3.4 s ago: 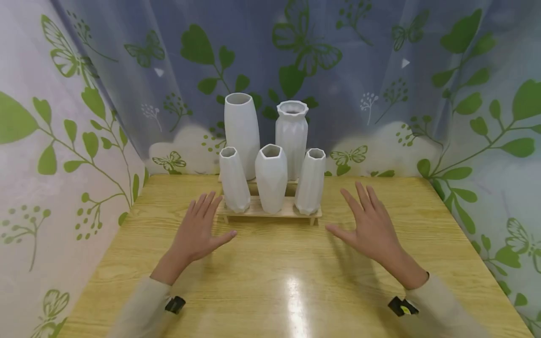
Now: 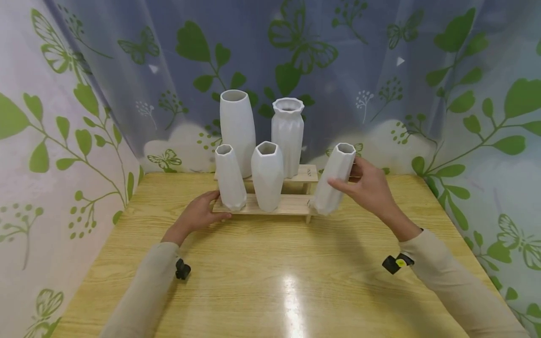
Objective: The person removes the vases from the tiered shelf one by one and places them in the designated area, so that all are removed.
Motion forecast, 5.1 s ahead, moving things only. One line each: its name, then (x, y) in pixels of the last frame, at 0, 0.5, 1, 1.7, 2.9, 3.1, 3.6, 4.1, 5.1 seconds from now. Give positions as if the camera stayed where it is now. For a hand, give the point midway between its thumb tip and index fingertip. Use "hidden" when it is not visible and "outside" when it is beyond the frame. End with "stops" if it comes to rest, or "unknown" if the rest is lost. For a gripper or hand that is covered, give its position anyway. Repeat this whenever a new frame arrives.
slim ribbed white vase: (334, 179) (347, 181) (365, 179) (387, 176) (405, 168) (406, 166) stops
right hand: (332, 170) (344, 173) (362, 172) (384, 170) (400, 162) (401, 160) (402, 157) (404, 158) (409, 158)

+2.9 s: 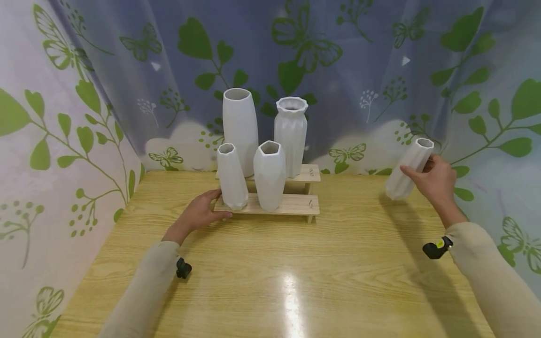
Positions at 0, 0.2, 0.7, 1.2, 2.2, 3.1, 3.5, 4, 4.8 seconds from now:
right hand: (403, 163) (405, 161) (406, 157) (407, 159) (412, 159) (416, 164) (411, 165) (397, 165) (371, 162)

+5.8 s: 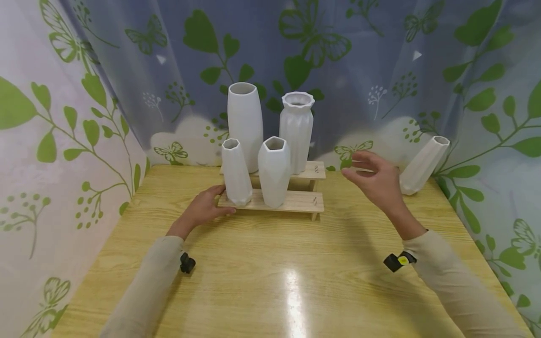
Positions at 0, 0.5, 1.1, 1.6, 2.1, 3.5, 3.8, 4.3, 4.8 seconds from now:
right hand: (343, 162) (325, 167) (301, 175) (287, 177) (279, 180) (274, 181) (274, 181) (276, 182) (280, 183)

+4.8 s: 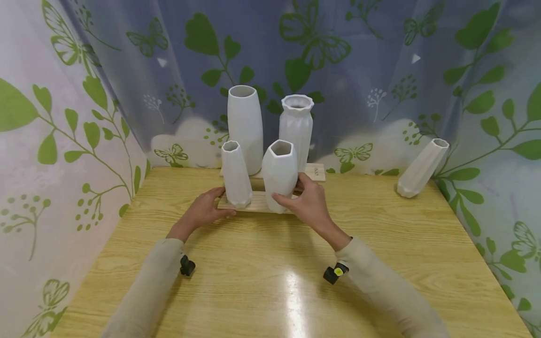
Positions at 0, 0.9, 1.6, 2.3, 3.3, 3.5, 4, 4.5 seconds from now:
faceted white vase with pentagonal mouth: (280, 177) (301, 178) (322, 179) (341, 176) (371, 169) (376, 167) (382, 165) (385, 163)
right hand: (280, 185) (297, 188) (317, 188) (335, 186) (360, 178) (364, 176) (371, 173) (375, 172)

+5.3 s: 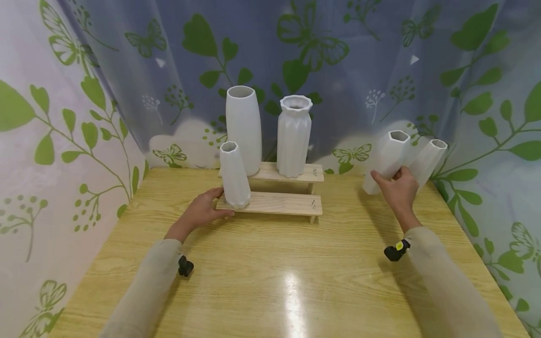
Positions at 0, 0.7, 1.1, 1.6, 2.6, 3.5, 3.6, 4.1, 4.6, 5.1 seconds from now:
right hand: (375, 169) (377, 171) (377, 170) (378, 171) (383, 184) (364, 183) (361, 183) (346, 184) (327, 187) (309, 188)

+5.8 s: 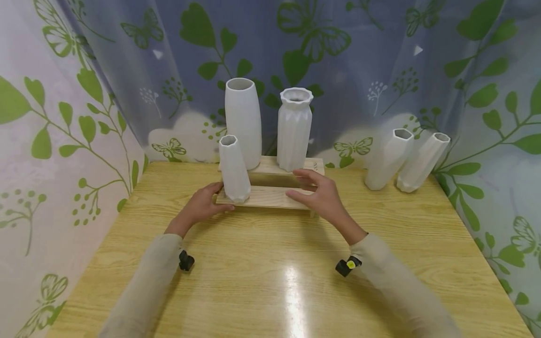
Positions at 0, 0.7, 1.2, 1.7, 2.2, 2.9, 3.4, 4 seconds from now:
right hand: (290, 181) (269, 179) (253, 176) (242, 173) stops

